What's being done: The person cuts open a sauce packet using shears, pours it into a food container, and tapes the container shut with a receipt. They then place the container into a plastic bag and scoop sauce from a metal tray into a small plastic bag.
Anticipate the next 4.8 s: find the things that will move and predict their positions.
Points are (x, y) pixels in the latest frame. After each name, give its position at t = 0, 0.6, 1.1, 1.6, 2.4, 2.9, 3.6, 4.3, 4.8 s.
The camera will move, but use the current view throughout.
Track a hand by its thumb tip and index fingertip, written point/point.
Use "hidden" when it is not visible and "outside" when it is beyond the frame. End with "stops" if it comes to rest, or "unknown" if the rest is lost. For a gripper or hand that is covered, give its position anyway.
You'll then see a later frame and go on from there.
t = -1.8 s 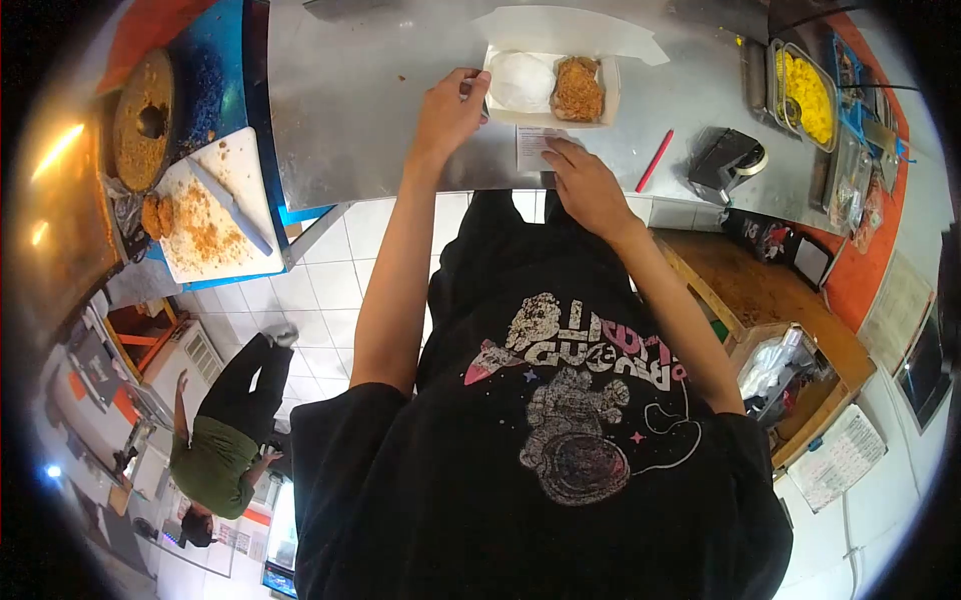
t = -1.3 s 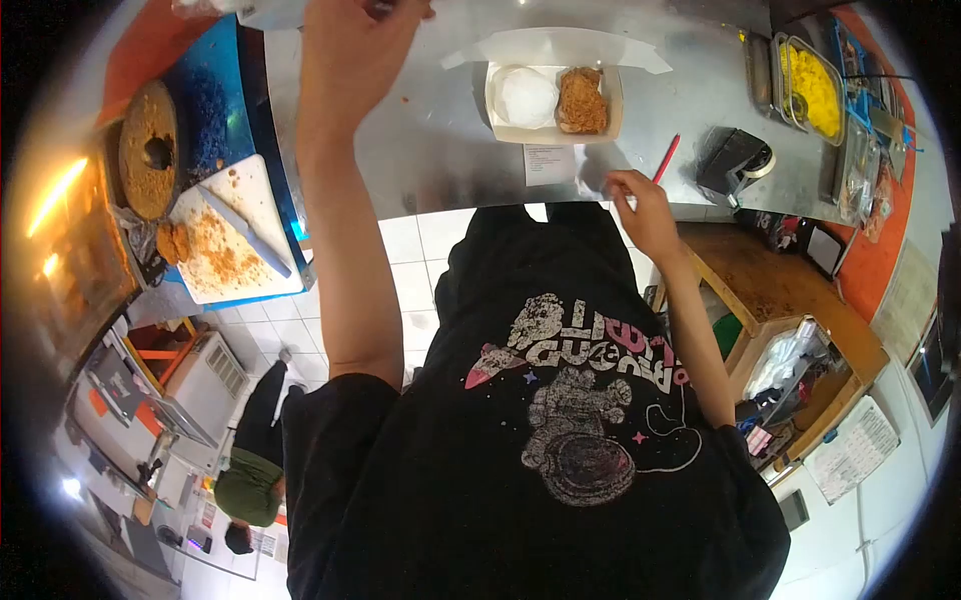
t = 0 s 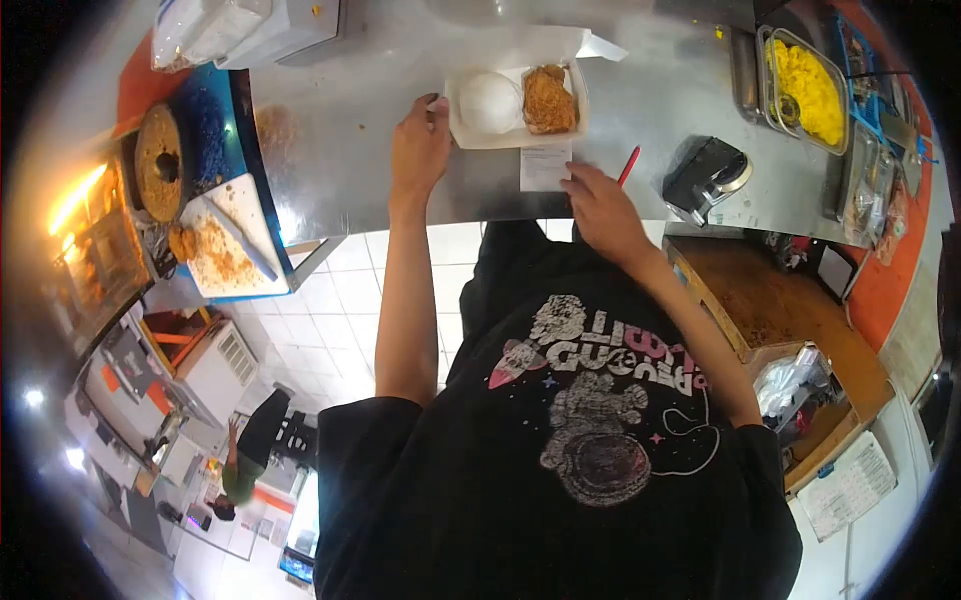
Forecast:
left hand: (446, 101)/(443, 109) (490, 250)/(472, 265) (501, 254)/(495, 264) (572, 272)/(564, 283) (580, 321)/(565, 320) (619, 328)/(607, 328) (598, 322)/(586, 329) (625, 322)/(614, 319) (829, 265)/(821, 242)
right hand: (578, 199)/(569, 180) (654, 277)/(663, 286) (739, 271)/(731, 272) (868, 227)/(864, 226) (888, 203)/(892, 205) (886, 185)/(888, 186) (887, 224)/(886, 218) (921, 251)/(918, 251) (907, 254)/(909, 247)

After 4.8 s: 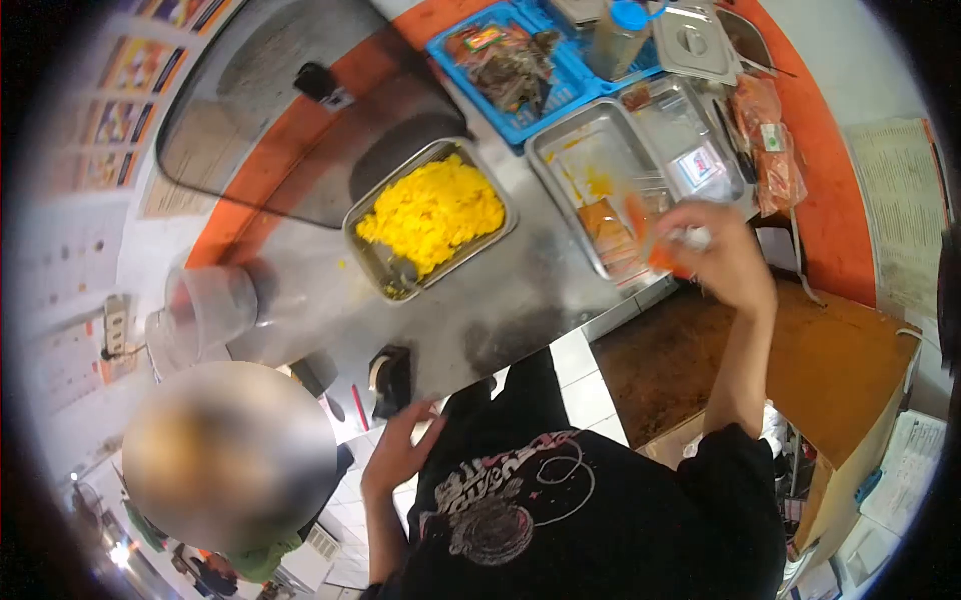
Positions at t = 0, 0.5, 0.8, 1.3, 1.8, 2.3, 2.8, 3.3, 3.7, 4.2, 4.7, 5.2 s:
orange sauce packet: (665, 255) (443, 411) (418, 438) (438, 440) (466, 466) (499, 390) (535, 372) (537, 387) (551, 376) (565, 346) (557, 342) (549, 353)
orange sauce packet: (640, 214) (493, 365) (422, 430) (438, 409) (464, 429) (501, 313) (561, 274) (550, 304) (568, 297) (574, 268) (561, 256) (562, 261)
black-handled shears: (736, 142) (736, 142) (736, 142) (736, 142) (736, 142) (768, 287) (665, 346) (646, 366) (645, 363) (620, 331) (594, 319) (573, 320)
left hand: (442, 424)/(436, 402) (417, 447)/(419, 441) (388, 459)/(392, 451) (429, 441)/(432, 418) (454, 459)/(454, 429) (489, 408)/(481, 351) (554, 407)/(572, 335) (548, 421)/(552, 344) (567, 407)/(557, 321) (606, 375)/(572, 267) (597, 364)/(551, 254) (569, 365)/(541, 273)
right hand: (674, 245)/(664, 233) (426, 447)/(423, 439) (403, 448)/(400, 438) (717, 246)/(717, 242) (743, 165)/(744, 157) (768, 292)/(744, 247) (748, 384)/(660, 344) (725, 396)/(633, 363) (718, 400)/(630, 366) (687, 382)/(617, 340) (658, 375)/(592, 332) (618, 369)/(573, 337)

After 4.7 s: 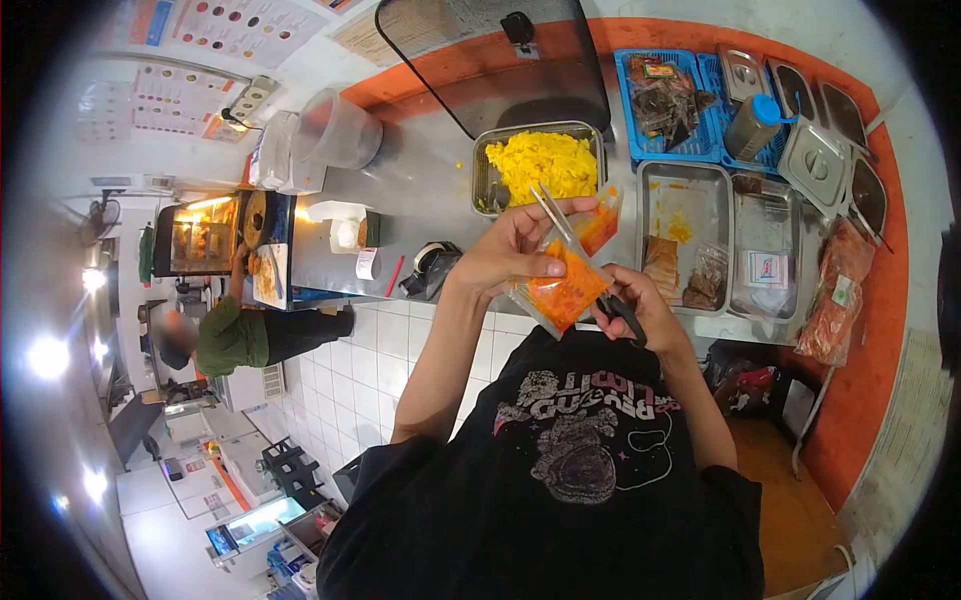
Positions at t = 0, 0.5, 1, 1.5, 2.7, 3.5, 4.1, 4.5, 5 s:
red pen: (396, 274) (396, 274) (396, 274) (396, 274) (379, 267) (374, 274) (380, 278) (389, 230) (389, 230)
orange sauce packet: (563, 288) (554, 299) (550, 299) (354, 290) (356, 214) (356, 214) (356, 214) (356, 214) hidden
orange sauce packet: (599, 223) (602, 236) (586, 266) stops
black-handled shears: (592, 270) (581, 273) (637, 288) (608, 263) (569, 267) stops
left hand: (567, 276)/(588, 206) (554, 281)/(579, 225) (554, 291)/(559, 254) (334, 299)/(338, 288) (366, 278)/(367, 269) (366, 280)/(363, 260) (366, 280)/(363, 260) (335, 256)/(330, 243) (341, 264)/(335, 236)
right hand: (607, 334)/(587, 284) (586, 320)/(575, 288) (625, 314)/(638, 307) (595, 293)/(601, 282) (368, 266)/(371, 262) (363, 271)/(363, 268) (366, 277)/(366, 273) (380, 252)/(372, 230) (356, 261)/(352, 231)

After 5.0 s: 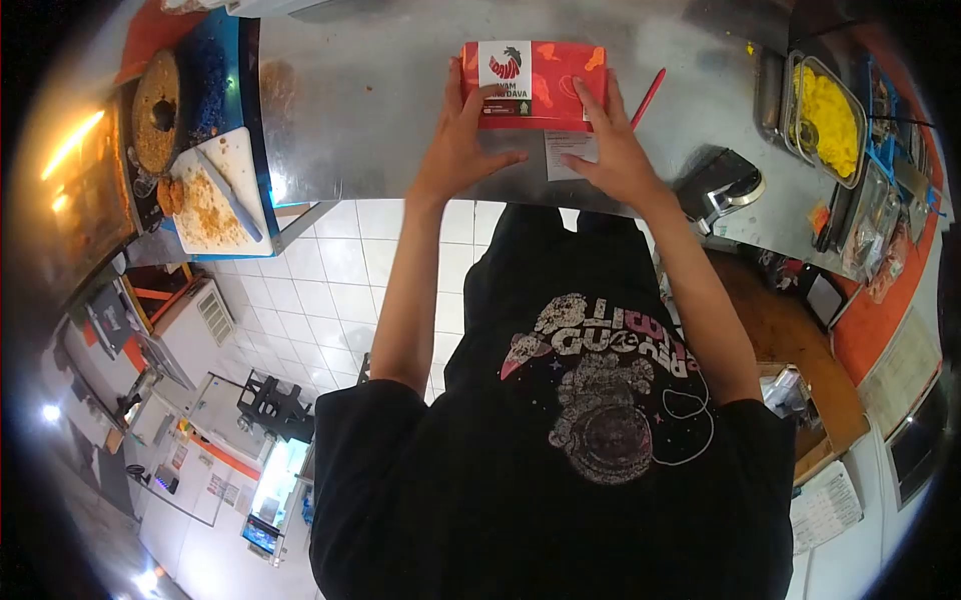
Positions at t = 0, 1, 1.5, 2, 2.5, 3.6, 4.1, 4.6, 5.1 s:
red takeaway food box: (533, 85) (536, 84) (537, 75) (547, 67) (550, 67) (550, 66) (549, 70) (547, 68) (552, 82)
white paper receipt: (568, 156) (568, 156) (568, 156) (568, 156) (568, 156) (568, 156) (568, 156) (578, 142) (545, 74)
left hand: (526, 151)/(505, 84) (504, 144)/(480, 67) (496, 119)/(505, 71) (538, 101)/(548, 60) (539, 100)/(550, 64) (551, 107)/(550, 64) (545, 107)/(549, 59) (556, 104)/(550, 62) (531, 70)/(518, 27)
right hand: (568, 148)/(574, 84) (574, 134)/(594, 65) (591, 110)/(577, 70) (702, 181)/(711, 163) (720, 219)/(708, 217) (567, 136)/(565, 145) (555, 121)/(561, 128) (598, 144)/(615, 143) (582, 91)/(582, 74)

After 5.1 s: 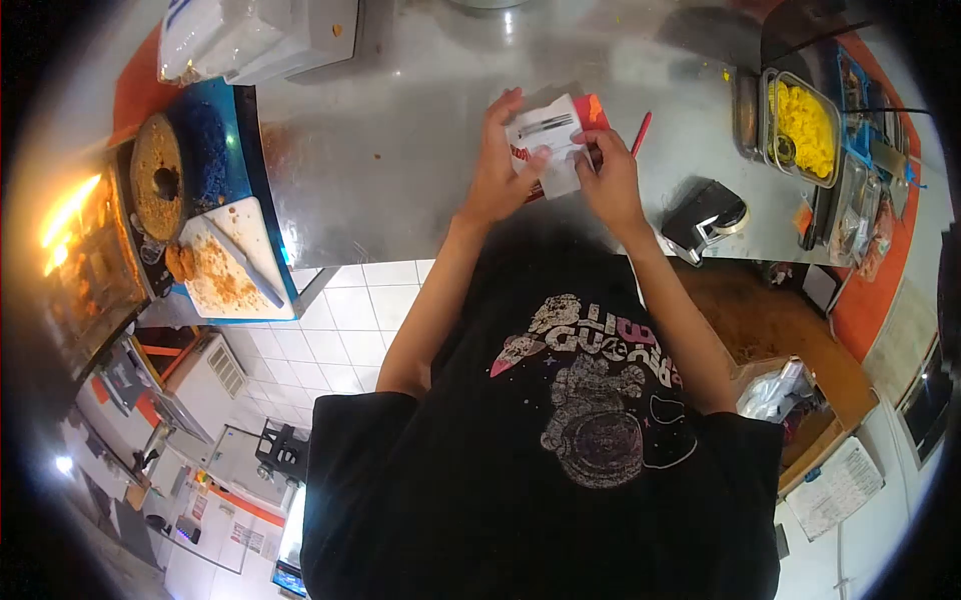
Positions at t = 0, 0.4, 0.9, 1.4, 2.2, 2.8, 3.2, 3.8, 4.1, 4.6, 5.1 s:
red takeaway food box: (553, 145) (564, 142) (574, 144) (573, 154) (565, 151) (576, 158) (576, 156) (553, 154) (563, 155) (681, 348) (704, 445)
white paper receipt: (548, 144) (555, 144) (559, 146) (560, 154) (557, 156) (558, 158) (558, 156) (559, 154) (560, 156) (663, 331) (701, 437)
left hand: (537, 144)/(521, 101) (559, 168)/(543, 131) (563, 169)/(547, 129) (558, 171)/(546, 132) (557, 180)/(547, 138) (560, 182)/(553, 140) (559, 182)/(550, 138) (552, 196)/(548, 141) (544, 201)/(552, 141) (664, 410)/(725, 354) (737, 454)/(739, 452)
right hand: (580, 152)/(579, 136) (679, 231)/(695, 219) (698, 269)/(692, 265) (660, 270)/(657, 276) (676, 193)/(690, 195) (690, 271)/(682, 265) (642, 262)/(642, 263) (581, 174)/(594, 159) (595, 168)/(611, 159) (699, 368)/(703, 329) (693, 462)/(685, 453)

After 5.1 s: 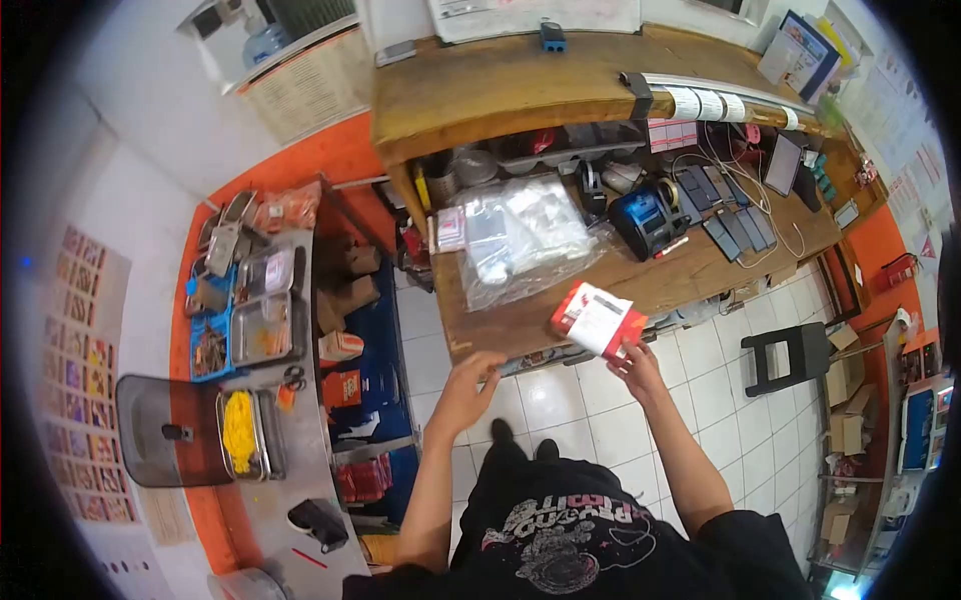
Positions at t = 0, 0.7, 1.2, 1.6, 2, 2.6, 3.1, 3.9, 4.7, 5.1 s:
red takeaway food box: (599, 321) (626, 272) (626, 272) (626, 272) (626, 272) (626, 272) (626, 272) (626, 272) (621, 275) (613, 272)
white paper receipt: (598, 319) (627, 267) (627, 267) (627, 267) (627, 267) (627, 267) (627, 267) (627, 267) (620, 274) (609, 271)
clear plastic bag: hidden (537, 230) (527, 231) (597, 148) (659, 197) (708, 246) (718, 270) (691, 267) (579, 386) (578, 349)
left hand: (499, 375)/(501, 361) (548, 241)/(544, 236) (545, 213)/(544, 214) (572, 134)/(552, 139) (636, 178)/(626, 171) (658, 240)/(627, 213) (716, 272)/(703, 257) (711, 256)/(673, 216) (540, 425)/(518, 394) (535, 383)/(522, 347)
right hand: (625, 338)/(629, 337) (571, 247)/(568, 238) (554, 255)/(546, 244) (547, 249)/(541, 246) (697, 224)/(648, 200) (743, 223)/(727, 221) (712, 277)/(709, 274) (673, 282)/(663, 277) (645, 264)/(634, 254) (618, 294)/(633, 239)

